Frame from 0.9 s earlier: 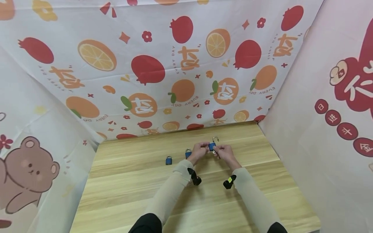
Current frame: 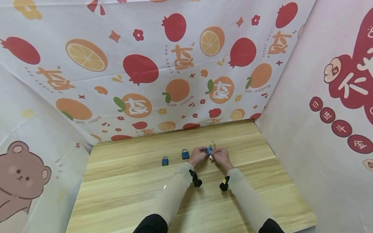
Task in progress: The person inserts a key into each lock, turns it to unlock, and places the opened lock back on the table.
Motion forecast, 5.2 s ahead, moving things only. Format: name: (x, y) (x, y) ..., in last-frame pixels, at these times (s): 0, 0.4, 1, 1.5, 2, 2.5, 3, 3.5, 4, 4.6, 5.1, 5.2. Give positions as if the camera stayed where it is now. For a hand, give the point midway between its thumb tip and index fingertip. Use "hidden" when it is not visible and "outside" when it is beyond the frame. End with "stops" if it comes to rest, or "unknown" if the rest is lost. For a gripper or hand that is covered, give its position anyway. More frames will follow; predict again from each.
left hand: (197, 153) (196, 154) (196, 154) (196, 154) (197, 154) (195, 153) (193, 151) (186, 148) (173, 154) (170, 168) (173, 175) (173, 175)

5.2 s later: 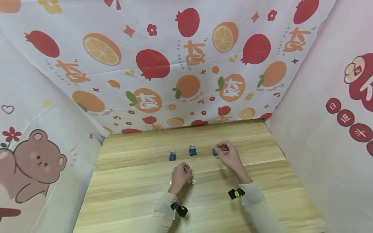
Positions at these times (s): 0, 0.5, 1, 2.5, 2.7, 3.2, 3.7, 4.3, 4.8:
small silver key: (193, 181) hidden hidden hidden hidden hidden (193, 178) (191, 174) (186, 161)
left hand: (180, 171) (184, 175) (186, 177) (183, 181) (183, 180) (183, 181) (183, 182) (181, 177) (175, 163)
right hand: (207, 148) (221, 146) (226, 148) (223, 148) (223, 149) (222, 150) (220, 150) (221, 150) (217, 147)

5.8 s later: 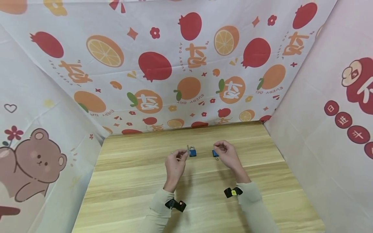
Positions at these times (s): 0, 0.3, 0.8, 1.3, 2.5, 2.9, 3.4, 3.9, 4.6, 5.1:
small silver key: (188, 150) (188, 148) (190, 147) (193, 147) (195, 147) (196, 148) (197, 148) (200, 146) stops
left hand: (178, 152) (178, 151) (180, 150) (182, 151) (184, 152) (184, 152) (186, 151) (187, 152) (184, 152) (183, 150)
right hand: (205, 146) (200, 146) (196, 148) (192, 149) (187, 150) (187, 150) (188, 150) (191, 149) (193, 149) (194, 148)

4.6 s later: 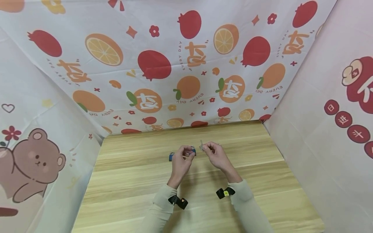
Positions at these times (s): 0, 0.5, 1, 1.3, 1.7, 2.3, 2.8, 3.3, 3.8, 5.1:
small silver key: (202, 146) (203, 146) (206, 146) (206, 145) (208, 146) (209, 147) stops
right hand: (193, 148) (194, 148) (196, 147) (197, 147) (199, 148) (200, 149) (200, 150) stops

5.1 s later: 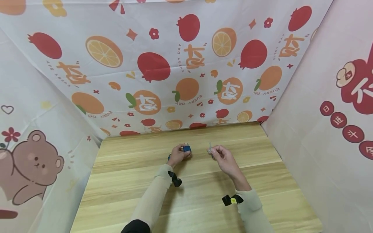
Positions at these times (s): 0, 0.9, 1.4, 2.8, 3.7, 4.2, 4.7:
blue padlock: (186, 149) (190, 147) (192, 144) (198, 144) stops
small silver key: (210, 150) (210, 149) (209, 149) (208, 151) (202, 153) stops
left hand: (179, 149) (180, 146) (182, 143) (185, 141) stops
right hand: (202, 152) (202, 152) (201, 152) (199, 153) (194, 156) (192, 155) (191, 154)

